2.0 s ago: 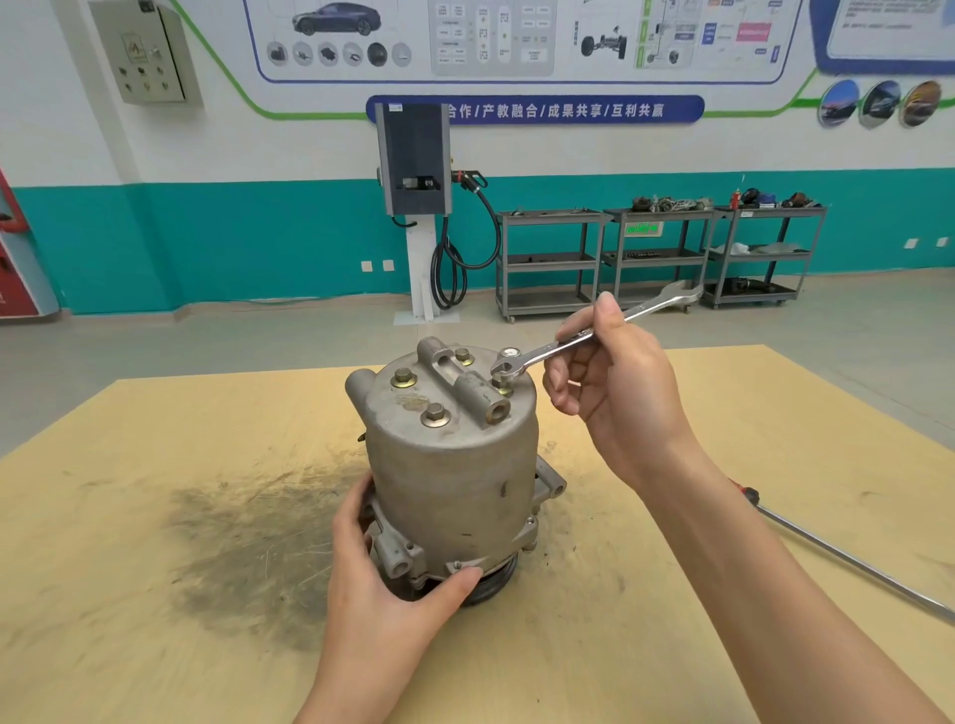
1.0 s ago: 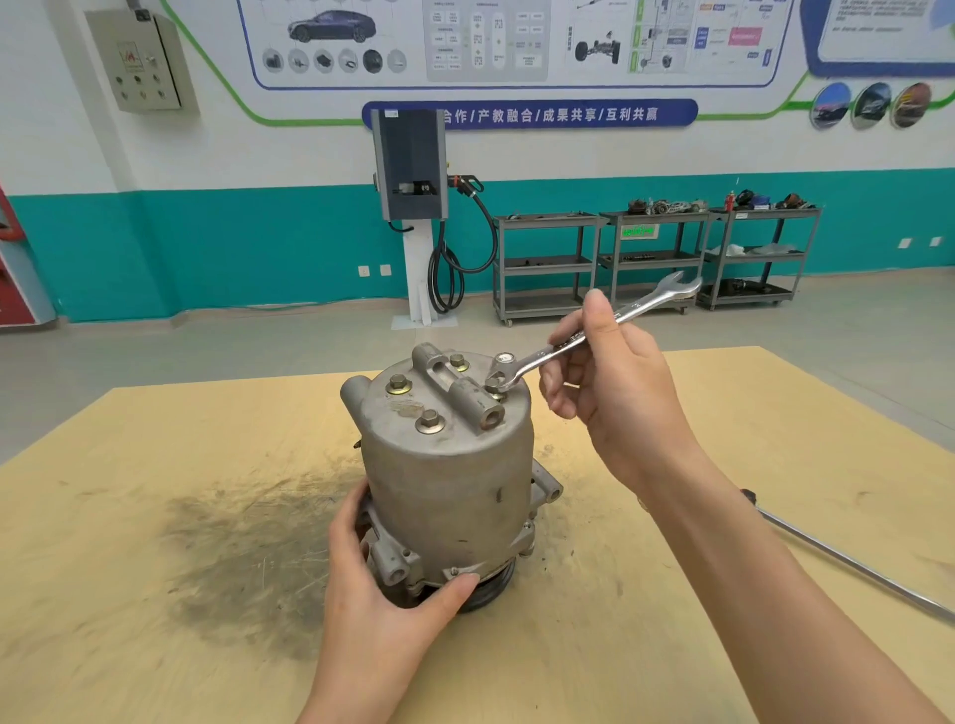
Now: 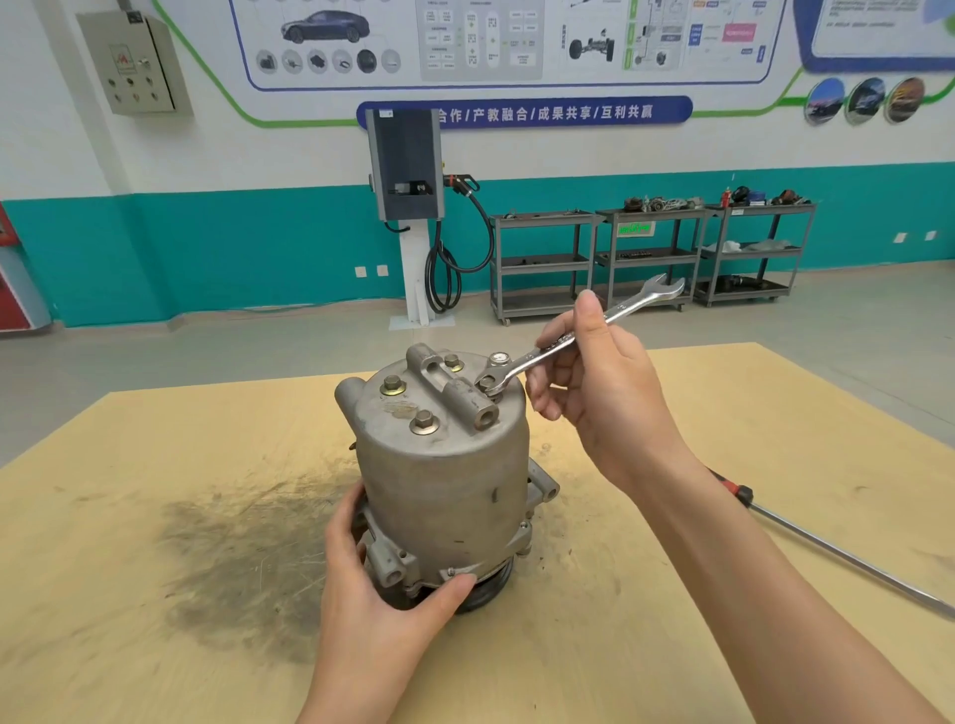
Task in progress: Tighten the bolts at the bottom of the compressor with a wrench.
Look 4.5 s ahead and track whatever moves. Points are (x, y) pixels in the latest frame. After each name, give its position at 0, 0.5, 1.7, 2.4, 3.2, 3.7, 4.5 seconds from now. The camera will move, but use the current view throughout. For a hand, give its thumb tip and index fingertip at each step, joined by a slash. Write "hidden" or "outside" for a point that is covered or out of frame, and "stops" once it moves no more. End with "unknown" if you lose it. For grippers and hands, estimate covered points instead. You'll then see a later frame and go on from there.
silver open-end wrench: (579, 334) (621, 338) (577, 337) (598, 318) (629, 346) (588, 334) (586, 333)

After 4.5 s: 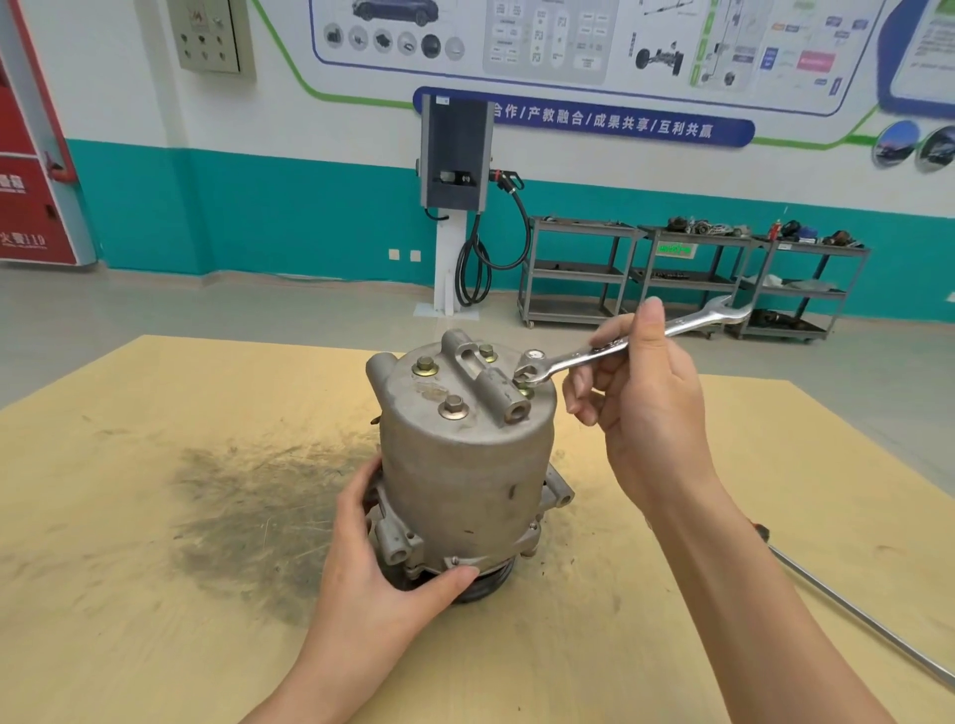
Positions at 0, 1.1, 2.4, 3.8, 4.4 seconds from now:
silver open-end wrench: (630, 342) (588, 355) (629, 344) (618, 356) (656, 381)
right hand: (650, 300)/(585, 343) (592, 322)/(564, 351) (646, 306)/(600, 341) (630, 319)/(584, 354) (611, 330)/(562, 370)

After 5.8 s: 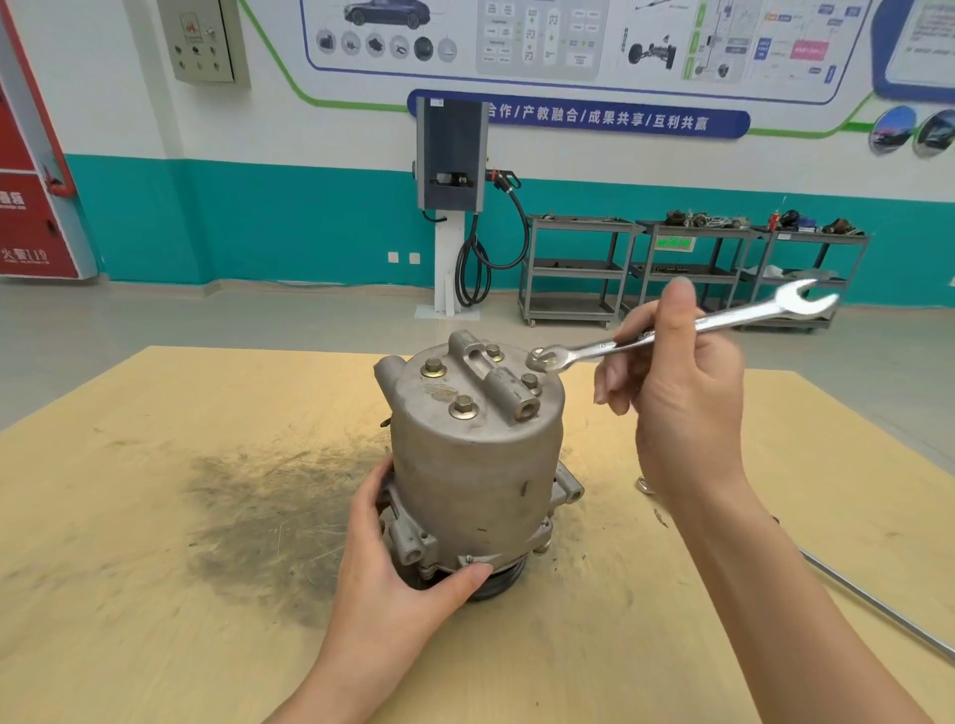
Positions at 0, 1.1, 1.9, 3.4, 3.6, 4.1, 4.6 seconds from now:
silver open-end wrench: (671, 333) (670, 338) (691, 337) (659, 342) (662, 378) (637, 338) (616, 355)
right hand: (683, 275)/(617, 338) (676, 286)/(611, 347) (671, 295)/(615, 341) (632, 298)/(593, 357) (593, 328)/(575, 366) (648, 297)/(596, 346) (622, 315)/(581, 354)

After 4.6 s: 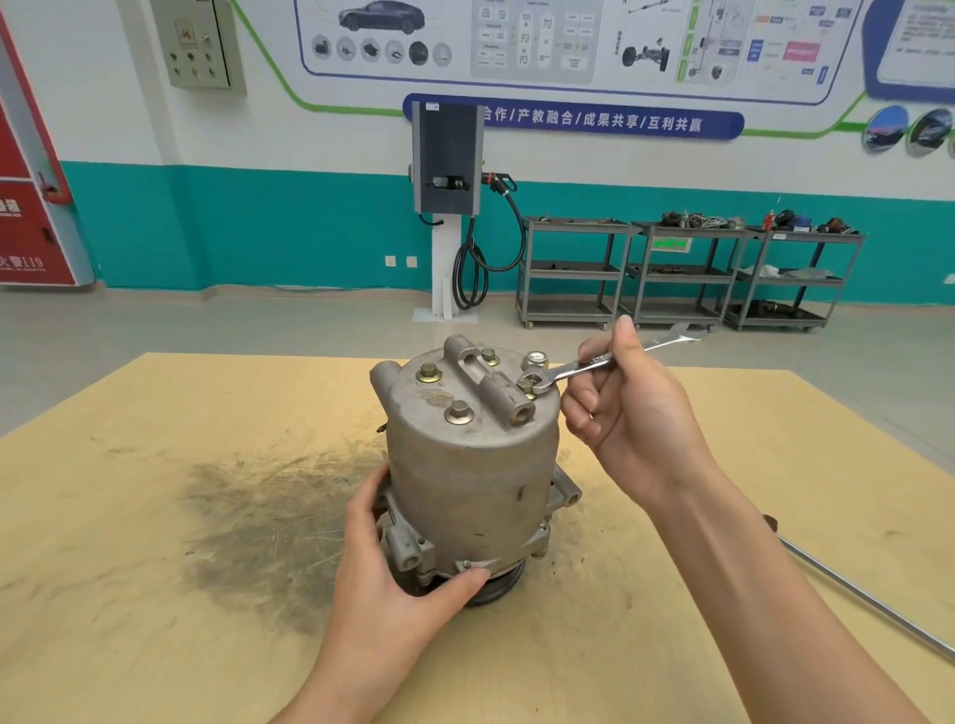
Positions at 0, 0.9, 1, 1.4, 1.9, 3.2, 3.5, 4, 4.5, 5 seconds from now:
silver open-end wrench: (612, 358) (651, 354) (652, 365) (646, 338) (632, 373) (634, 373) (664, 336) (623, 350) (631, 346) (624, 373)
right hand: (617, 318)/(577, 357) (630, 316)/(576, 374) (601, 319)/(558, 377) (638, 302)/(583, 359) (559, 342)/(544, 378) (569, 330)/(544, 381) (643, 294)/(583, 354) (627, 316)/(582, 355) (623, 316)/(578, 361) (556, 337)/(548, 377)

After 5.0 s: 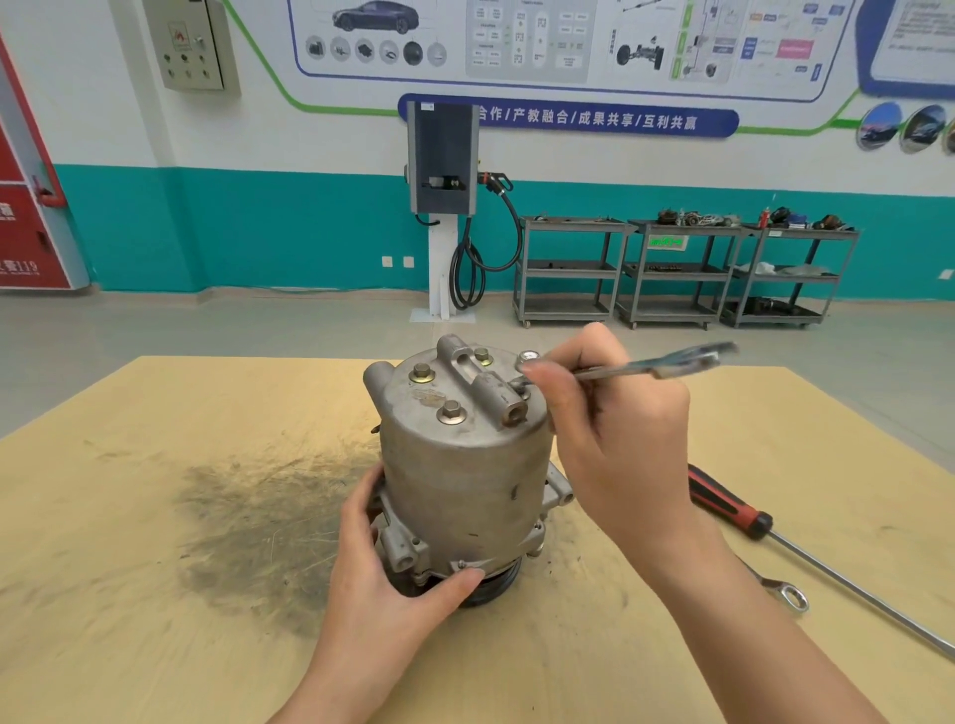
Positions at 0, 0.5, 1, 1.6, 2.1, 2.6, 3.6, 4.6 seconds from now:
silver open-end wrench: (615, 370) (620, 340) (622, 401) (637, 341) (599, 360) (633, 360) (626, 341) (598, 414)
right hand: (546, 336)/(541, 375) (625, 301)/(575, 351) (558, 350)/(530, 381) (649, 298)/(585, 347) (605, 324)/(569, 361) (630, 325)/(582, 364) (631, 302)/(580, 348) (536, 352)/(532, 397)

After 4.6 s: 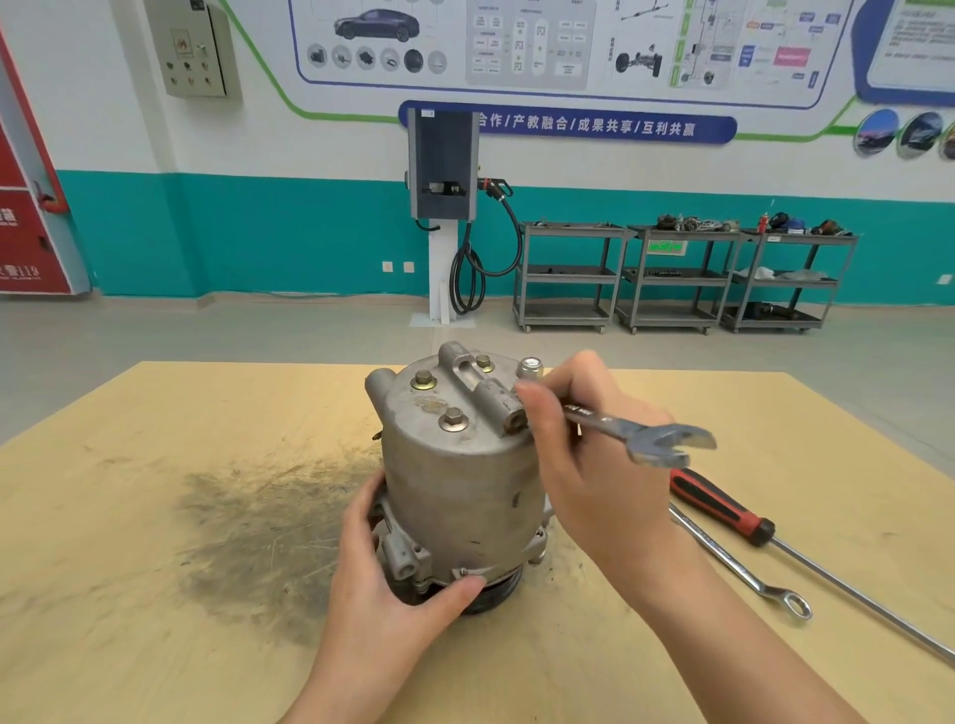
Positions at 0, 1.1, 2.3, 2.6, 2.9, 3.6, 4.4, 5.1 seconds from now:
silver open-end wrench: (600, 422) (633, 366) (627, 362) (611, 365) (602, 361) (593, 363) (653, 420) (645, 398)
right hand: (538, 361)/(534, 405) (630, 327)/(582, 370) (631, 310)/(577, 367) (614, 319)/(578, 365) (612, 320)/(577, 361) (600, 327)/(566, 362) (625, 374)/(576, 407) (594, 364)/(569, 399)

